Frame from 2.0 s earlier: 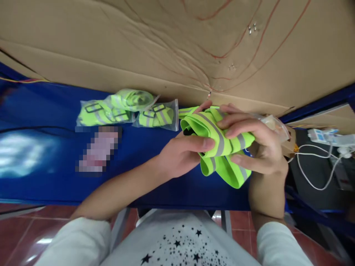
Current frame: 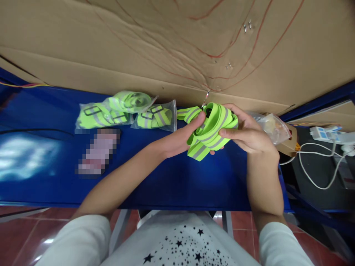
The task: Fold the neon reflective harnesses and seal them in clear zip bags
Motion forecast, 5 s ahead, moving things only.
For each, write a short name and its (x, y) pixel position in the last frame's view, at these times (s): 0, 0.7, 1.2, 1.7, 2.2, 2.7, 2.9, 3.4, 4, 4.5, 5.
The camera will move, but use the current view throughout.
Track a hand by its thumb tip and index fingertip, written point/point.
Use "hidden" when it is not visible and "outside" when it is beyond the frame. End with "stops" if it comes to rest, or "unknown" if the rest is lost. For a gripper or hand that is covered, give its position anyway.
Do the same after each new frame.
neon reflective harness: (212, 129) (194, 122) (209, 120) (223, 145) (265, 211) (313, 197) (259, 165) (231, 166) (209, 177) (206, 172) (174, 173)
clear zip bag: (273, 129) (273, 129) (273, 129) (273, 129) (269, 135) (242, 154) (202, 164) (193, 170) (178, 177) (175, 175) (172, 177)
left hand: (206, 109)/(226, 131) (200, 107)/(204, 104) (217, 129)/(209, 104) (219, 153)/(218, 129) (230, 147)/(238, 138) (200, 160)/(216, 157) (162, 181)/(188, 163) (207, 182)/(213, 155) (208, 196)/(207, 159) (210, 188)/(208, 157) (207, 176)/(214, 157)
right hand: (217, 135)/(214, 111) (197, 135)/(183, 121) (216, 116)/(218, 93) (223, 146)/(227, 135) (281, 202)/(251, 185) (320, 181)/(293, 159) (266, 166)/(268, 156) (235, 163)/(237, 154) (214, 181)/(212, 158) (210, 169)/(213, 160) (200, 174)/(196, 176)

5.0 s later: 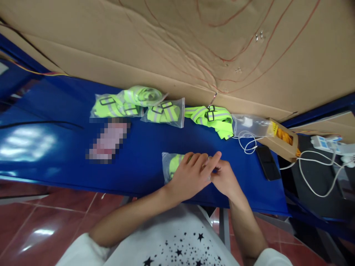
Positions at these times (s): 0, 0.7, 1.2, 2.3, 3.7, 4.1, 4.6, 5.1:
neon reflective harness: (179, 166) (182, 171) (182, 156) (186, 152) (192, 165) (192, 167) (192, 171) (192, 171)
clear zip bag: (179, 167) (184, 170) (185, 152) (189, 148) (193, 161) (193, 163) (192, 169) (192, 169)
left hand: (209, 171)/(218, 152) (203, 163)/(203, 159) (195, 139)/(196, 139) (193, 129)/(198, 135) (202, 141)/(207, 145) (205, 145)/(210, 147) (204, 147)/(201, 154) (200, 142)/(198, 150)
right hand: (203, 169)/(199, 170) (204, 162)/(199, 160) (208, 152)/(209, 146) (211, 148)/(213, 152) (206, 150)/(208, 154) (205, 151)/(208, 157) (204, 153)/(205, 157) (206, 152)/(205, 154)

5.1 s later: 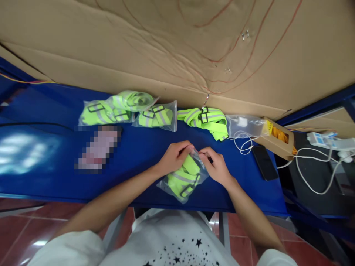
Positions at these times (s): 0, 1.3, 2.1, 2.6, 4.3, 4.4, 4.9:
neon reflective harness: (184, 177) (151, 128) stops
clear zip bag: (184, 175) (156, 123) stops
neon reflective harness: (206, 120) (210, 130) (200, 150) (204, 154) (218, 153) (214, 156) (204, 166)
left hand: (193, 146)/(192, 154) (212, 145)/(208, 103) (193, 119)/(192, 120) (218, 137)/(203, 129) (148, 125)/(146, 133) (143, 118)/(144, 129) (178, 155)/(184, 149)
right hand: (200, 156)/(199, 157) (213, 119)/(211, 111) (237, 109)/(219, 118) (224, 107)/(222, 133) (292, 112)/(290, 99) (280, 124)/(271, 113) (235, 139)/(235, 126)

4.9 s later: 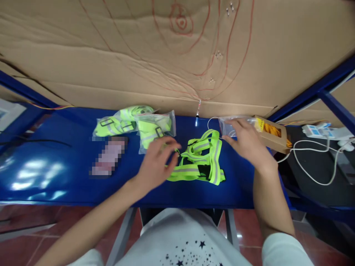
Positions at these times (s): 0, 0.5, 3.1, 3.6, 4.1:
neon reflective harness: (199, 160) (197, 155) (188, 157) (189, 154) (186, 161)
left hand: (176, 152)/(180, 147) (203, 174)/(205, 164) unknown
right hand: (226, 136)/(225, 125) (209, 178)/(209, 167) (313, 158)/(314, 152) (315, 162)/(322, 161) (297, 156)/(302, 150)

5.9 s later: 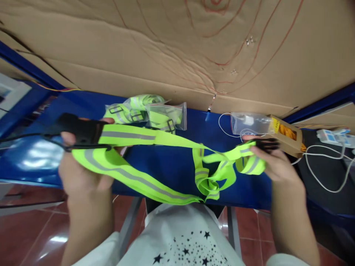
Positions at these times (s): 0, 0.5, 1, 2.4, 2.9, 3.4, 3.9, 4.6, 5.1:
neon reflective harness: (204, 170) (192, 169) (196, 169) (206, 173) (205, 172) (201, 171) (201, 172) (199, 170) (200, 169)
right hand: (250, 149)/(245, 140) (278, 168)/(283, 155) (210, 171)/(203, 161) (259, 142)/(259, 137) (251, 170)/(254, 155) (296, 164)/(290, 169) (321, 172)/(323, 180) (296, 166)/(299, 164) (282, 169)/(280, 159)

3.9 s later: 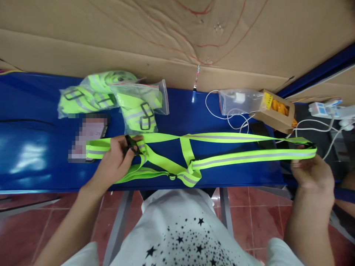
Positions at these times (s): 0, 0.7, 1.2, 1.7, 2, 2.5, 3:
right hand: (309, 147)/(310, 154) (285, 143)/(288, 141) (271, 147)/(270, 137) (266, 141)/(270, 139) (279, 140)/(275, 135) (285, 142)/(284, 135) (274, 145)/(283, 136)

